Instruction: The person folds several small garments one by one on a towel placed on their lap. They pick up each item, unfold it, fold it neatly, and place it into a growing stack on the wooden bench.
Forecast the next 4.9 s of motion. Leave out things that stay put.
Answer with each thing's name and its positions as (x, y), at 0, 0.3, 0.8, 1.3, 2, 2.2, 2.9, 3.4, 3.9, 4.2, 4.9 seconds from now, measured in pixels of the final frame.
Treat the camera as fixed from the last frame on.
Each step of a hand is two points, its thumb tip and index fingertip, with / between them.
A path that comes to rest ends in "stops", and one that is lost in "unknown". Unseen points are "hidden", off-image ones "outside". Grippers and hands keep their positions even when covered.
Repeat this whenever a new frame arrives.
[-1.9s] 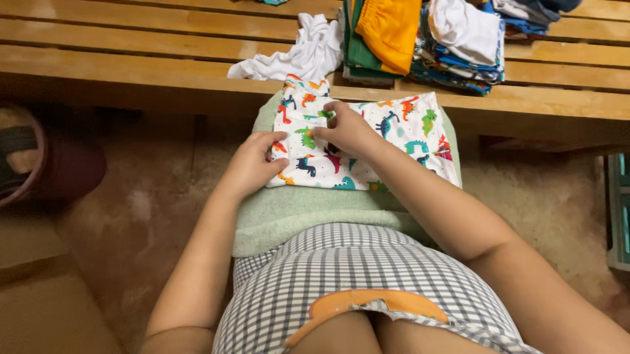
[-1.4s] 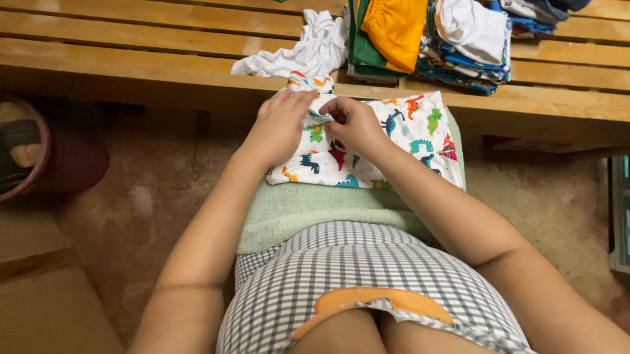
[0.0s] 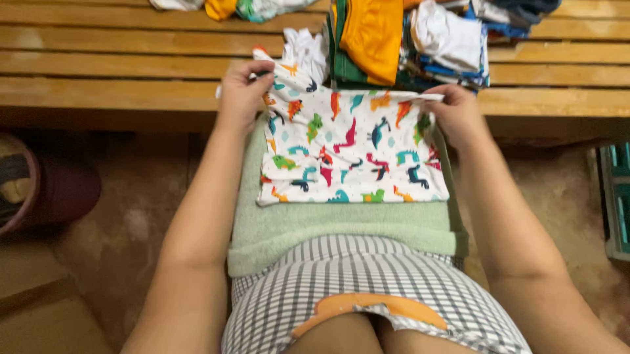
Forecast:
white dinosaur-print shirt: (349, 146) (349, 166) (338, 183) (345, 179) (288, 185) (279, 184) (323, 168) (389, 132) (479, 46) (457, 47) (463, 44)
plain white shirt: (303, 54) (303, 54) (303, 54) (303, 54) (303, 54) (303, 54) (303, 54) (303, 54) (303, 54) (303, 54) (308, 74)
left hand: (272, 79)/(272, 68) (271, 173)/(283, 159) (277, 163)/(276, 150) (316, 175)/(316, 152) (287, 166)/(276, 145) (279, 170)/(257, 143) (306, 151)/(284, 89) (349, 126)/(324, 78) (427, 78)/(430, 37) (412, 85)/(412, 54) (300, 124)/(294, 113)
right hand: (425, 105)/(425, 97) (437, 163)/(428, 155) (346, 171)/(345, 144) (420, 158)/(449, 136) (289, 199)/(286, 159) (300, 206)/(289, 170) (342, 140)/(326, 135) (410, 130)/(387, 120) (482, 66)/(508, 32) (414, 83)/(424, 63) (362, 89)/(370, 65)

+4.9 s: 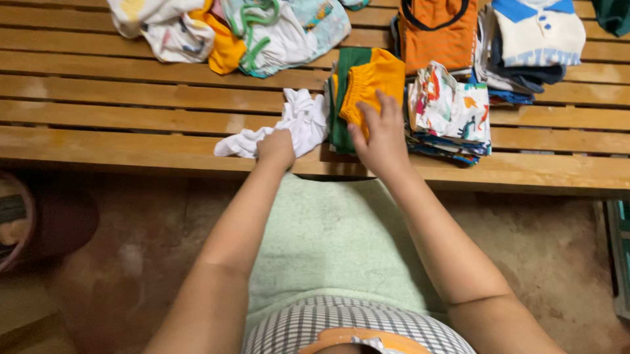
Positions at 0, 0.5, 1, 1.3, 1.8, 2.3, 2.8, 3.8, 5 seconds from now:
plain white shirt: (290, 126) (294, 189) (286, 202) (262, 227) (274, 210) (264, 219) (269, 171) (342, 164) (301, 225)
left hand: (291, 151)/(285, 139) (310, 142)/(301, 123) (214, 124)/(204, 107) (173, 126)/(162, 97) (290, 239)/(283, 233) (298, 167)/(291, 154) (333, 115)/(294, 70) (348, 125)/(318, 69) (129, 123)/(118, 110)
right hand: (351, 127)/(359, 103) (320, 144)/(319, 124) (378, 111)/(394, 94) (402, 104)/(415, 80) (305, 241)/(302, 227) (289, 236)/(272, 229) (271, 199)/(264, 172) (445, 72)/(418, 73) (509, 110)/(523, 100)

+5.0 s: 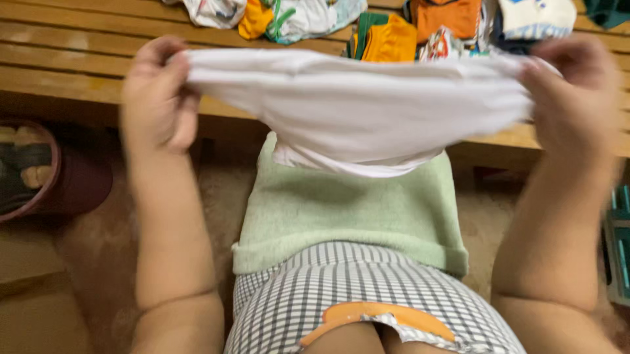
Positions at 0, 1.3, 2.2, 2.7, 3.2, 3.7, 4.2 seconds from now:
plain white shirt: (359, 108) (364, 79) (367, 59) (358, 66) (364, 66) (383, 43) (369, 28)
left hand: (185, 56)/(178, 43) (301, 42)/(313, 31) (302, 28)/outside (283, 48)/outside (273, 38)/outside outside (264, 24)/(281, 13)
right hand: (524, 70)/(538, 61) (442, 56)/(433, 50) (441, 47)/(437, 49) (461, 45)/(447, 52) (480, 30)/(490, 34) (527, 5)/outside (499, 37)/(498, 32)

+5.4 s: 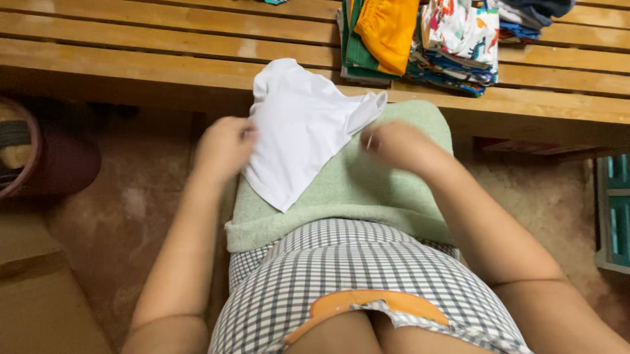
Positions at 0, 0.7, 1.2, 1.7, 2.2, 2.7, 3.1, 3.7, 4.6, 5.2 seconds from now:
plain white shirt: (300, 128) (294, 124) (295, 124) (293, 125) (292, 115) (307, 82) outside (346, 131) stops
left hand: (252, 137)/(253, 130) (368, 120)/(371, 118) (353, 128)/(351, 123) (365, 138)/(363, 133) (309, 131)/(316, 121) (213, 43)/(216, 45) (203, 11)/outside (268, 140)/(271, 131) (287, 100)/(276, 80) (272, 115)/(273, 95)
right hand: (364, 155)/(362, 145) (379, 98)/(377, 103) (379, 107)/(374, 108) (384, 120)/(382, 111) (404, 99)/(391, 100) (403, 79)/(402, 60) outside (424, 146)/(419, 146) (406, 92)/(419, 96) (428, 110)/(428, 101)

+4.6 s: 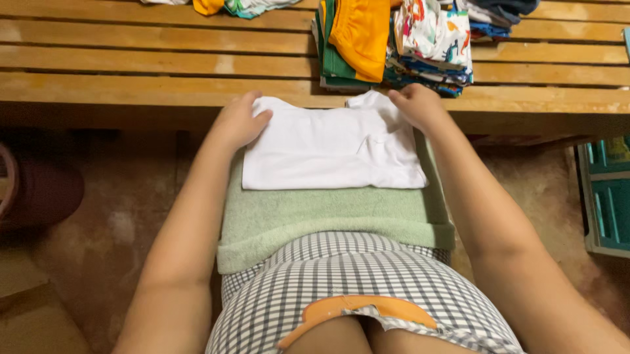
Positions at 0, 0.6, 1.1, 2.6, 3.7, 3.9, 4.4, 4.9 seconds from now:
plain white shirt: (333, 146) (334, 141) (332, 157) (372, 154) (367, 135) (370, 146) (445, 55) (443, 50)
left hand: (271, 112)/(258, 91) (255, 128)/(256, 107) (259, 164)/(259, 156) (406, 169)/(407, 136) (335, 102)/(369, 105) (344, 110)/(362, 114) (415, 108)/(410, 57) (415, 106)/(419, 96)
right hand: (391, 96)/(405, 99) (413, 114)/(413, 105) (420, 160)/(404, 153) (426, 146)/(424, 142) (399, 148)/(377, 130) (388, 147)/(373, 137) (456, 69)/(456, 50) (417, 52)/(426, 31)

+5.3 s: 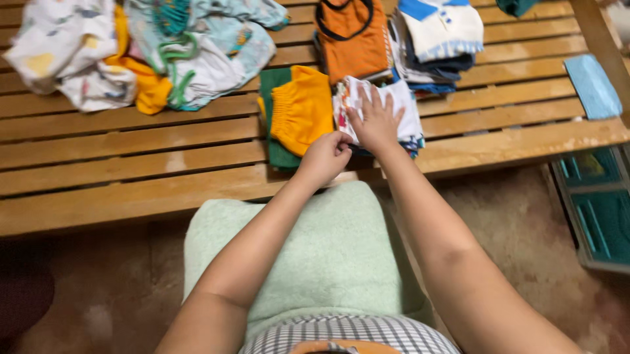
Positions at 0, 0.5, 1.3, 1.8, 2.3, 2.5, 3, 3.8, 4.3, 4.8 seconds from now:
plain white shirt: (384, 111) (379, 95) stops
yellow shirt with green trim: (145, 84) (145, 84) (136, 67) (187, 130) (215, 231) (218, 217) (223, 228) (203, 233) (236, 136) (259, 170)
left hand: (348, 151)/(349, 142) (253, 128)/(250, 118) (171, 92)/(169, 89) (154, 88)/(124, 53) (156, 238)/(166, 199) (221, 286)/(242, 242) (159, 247)/(160, 222) (215, 149)/(213, 127) (44, 205)/(63, 160) (299, 174)/(292, 155)
right hand: (348, 110)/(361, 85) (266, 125)/(266, 118) (250, 140)/(250, 133) (259, 147)/(256, 128) (302, 227)/(291, 174) (255, 243)/(243, 214) (291, 189)/(279, 179) (312, 308)/(330, 296) (404, 64)/(381, 58) (273, 132)/(247, 138)

